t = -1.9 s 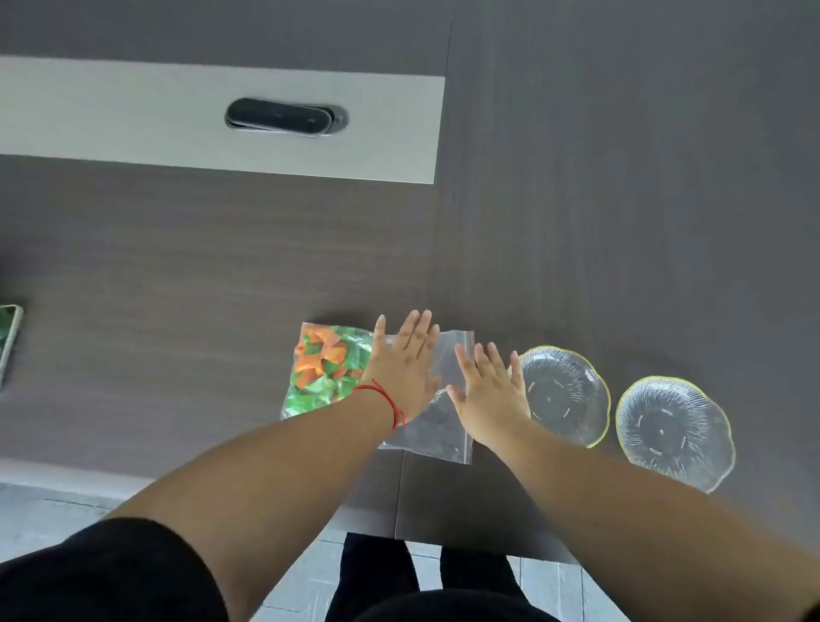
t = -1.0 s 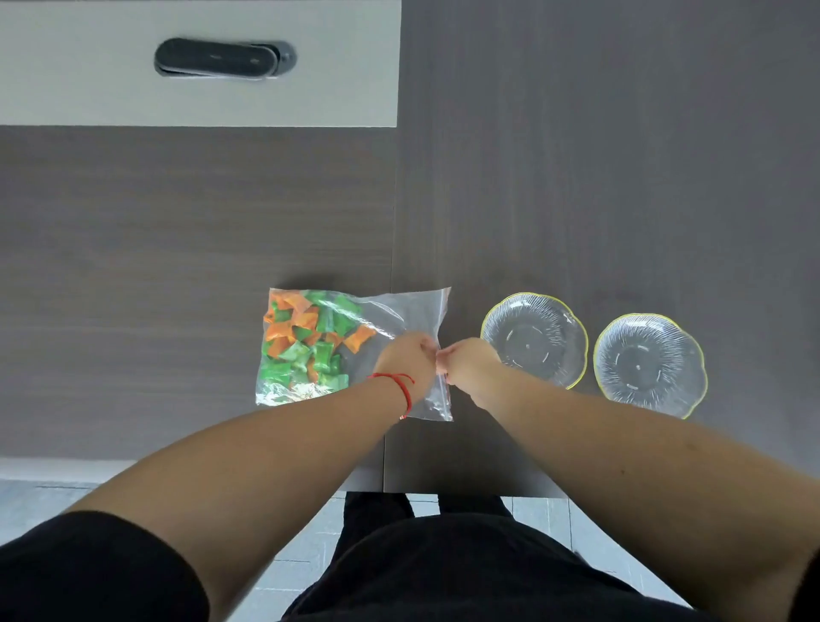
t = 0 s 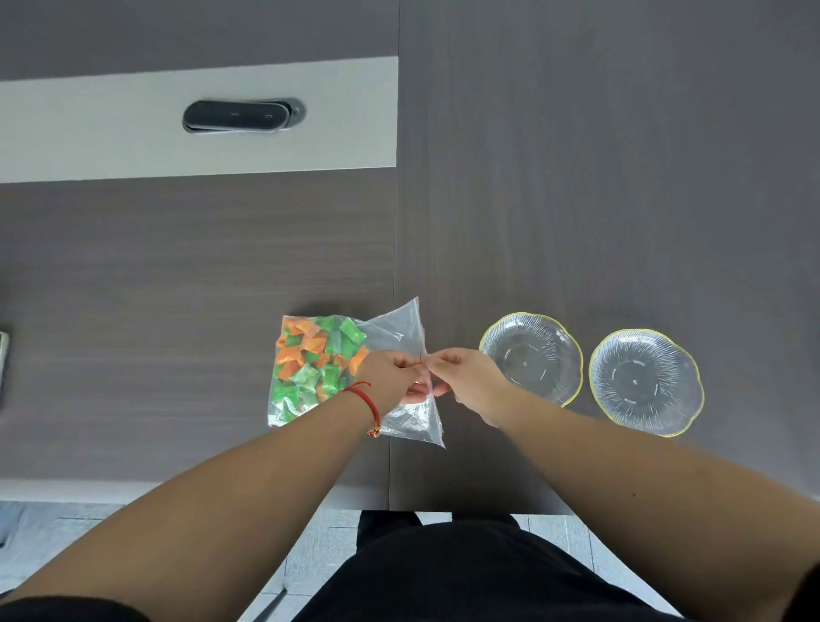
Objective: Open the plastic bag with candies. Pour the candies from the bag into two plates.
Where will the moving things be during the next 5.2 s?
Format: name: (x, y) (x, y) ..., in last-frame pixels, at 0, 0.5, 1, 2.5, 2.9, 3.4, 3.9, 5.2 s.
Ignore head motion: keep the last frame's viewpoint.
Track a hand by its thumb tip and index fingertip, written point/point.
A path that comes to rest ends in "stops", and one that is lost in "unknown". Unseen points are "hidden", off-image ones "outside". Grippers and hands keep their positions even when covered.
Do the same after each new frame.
clear plastic zip bag: (352, 369) (347, 370) (353, 362) (356, 361) (438, 325) (489, 352) (486, 351) (483, 343)
left hand: (425, 372)/(422, 379) (412, 370)/(419, 375) (382, 355)/(387, 356) (397, 431)/(371, 424) (333, 402)/(348, 389) (366, 336)/(368, 347) (363, 315)/(359, 342) (369, 301)/(372, 322)
right hand: (432, 358)/(423, 371) (428, 364)/(424, 389) (460, 361)/(454, 375) (309, 297)/(313, 322) (475, 247)/(469, 261) (600, 324)/(581, 328) (592, 326)/(577, 330) (586, 321)/(574, 327)

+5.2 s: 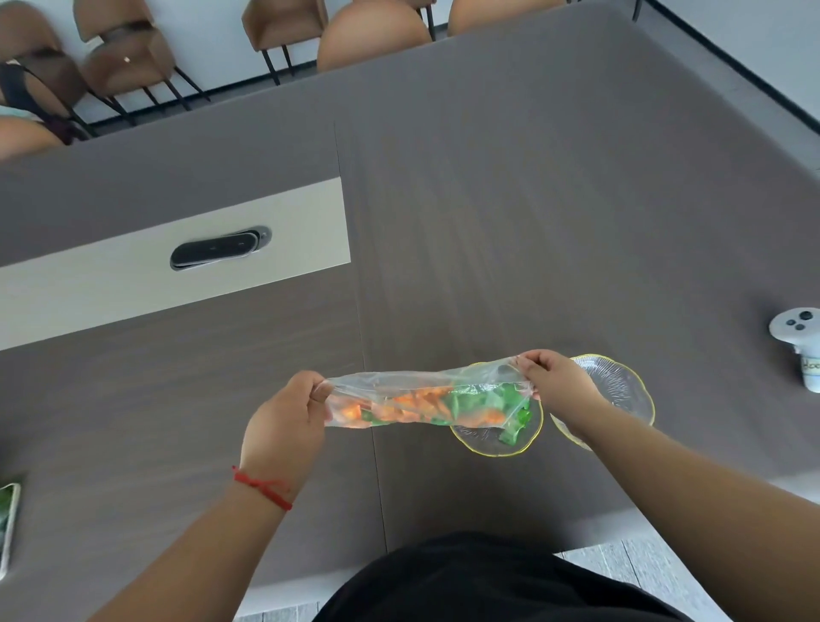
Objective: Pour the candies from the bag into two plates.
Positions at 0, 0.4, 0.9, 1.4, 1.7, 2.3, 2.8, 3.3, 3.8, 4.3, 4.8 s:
clear plastic zip bag: (427, 398) (419, 397) (420, 397) (399, 394) (418, 392) (424, 389) (424, 398) (421, 392) (401, 398) (379, 401) (507, 364)
left hand: (319, 383)/(327, 400) (301, 379)/(308, 404) (304, 378)/(313, 401) (279, 373)/(291, 397) (303, 369)/(311, 395) (308, 370)/(315, 399) (315, 378)/(319, 405) (312, 366)/(320, 388) (287, 389)/(298, 418) (254, 400)/(272, 420) (399, 325)/(403, 346)
right hand: (518, 359)/(512, 366) (512, 359)/(503, 367) (518, 358)/(510, 366) (501, 354)/(492, 362) (521, 350)/(511, 358) (526, 346)/(519, 354) (519, 351)/(513, 361) (521, 355)/(514, 363) (506, 358)/(498, 365) (490, 345)/(481, 353) (628, 345)/(614, 353)

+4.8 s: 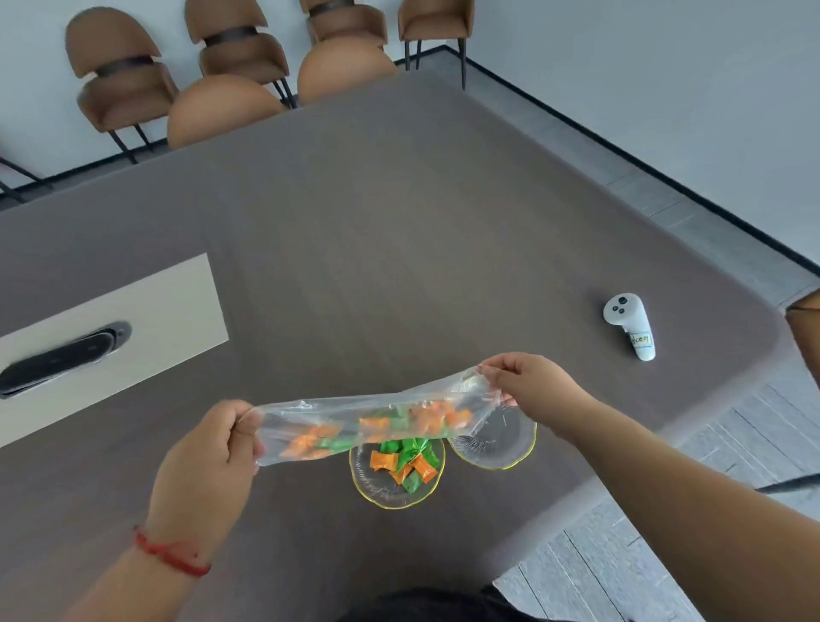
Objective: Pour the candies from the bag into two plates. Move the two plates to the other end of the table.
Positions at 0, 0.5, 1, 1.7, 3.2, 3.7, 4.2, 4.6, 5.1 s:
clear plastic zip bag: (374, 419) (428, 400) (449, 388) (478, 378) (390, 320) (399, 340) stops
gold-rimmed glass plate: (397, 463) (397, 463) (397, 463) (397, 463) (397, 463) (397, 463) (400, 455) (385, 461) (243, 422)
gold-rimmed glass plate: (492, 425) (492, 425) (492, 425) (492, 425) (492, 425) (492, 425) (487, 418) (477, 417) (358, 361)
left hand: (249, 413)/(258, 434) (353, 351)/(345, 376) (398, 321)/(384, 347) (489, 282)/(469, 306) (342, 350)/(333, 352) (351, 414)/(339, 388) (354, 456)/(358, 469) (341, 460)/(352, 479) (192, 430)/(208, 451)
right hand: (481, 369)/(473, 378) (537, 387)/(525, 393) (549, 394)/(539, 398) (553, 391)/(543, 397) (482, 318)/(478, 315) (479, 352)/(477, 348) (511, 395)/(516, 398) (511, 403)/(520, 418) (405, 344)/(410, 359)

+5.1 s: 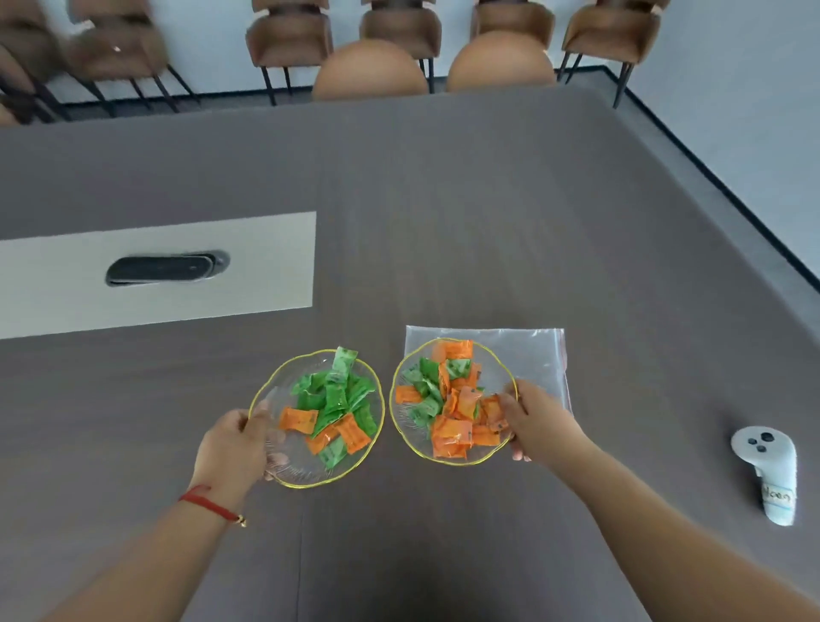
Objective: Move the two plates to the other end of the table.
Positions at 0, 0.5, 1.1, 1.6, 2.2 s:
gold-rimmed glass plate: (316, 418) (161, 260) (239, 250) (250, 250) (253, 250)
gold-rimmed glass plate: (454, 401) (324, 257) (334, 245) (329, 249) (332, 253)
left hand: (265, 403)/(271, 429) (115, 260)/(130, 291) (209, 255)/(221, 269) (224, 258)/(234, 271) (224, 263)/(230, 268)
right hand: (504, 396)/(502, 414) (374, 253)/(373, 275) (368, 246)/(365, 260) (359, 244)/(358, 258) (361, 248)/(365, 256)

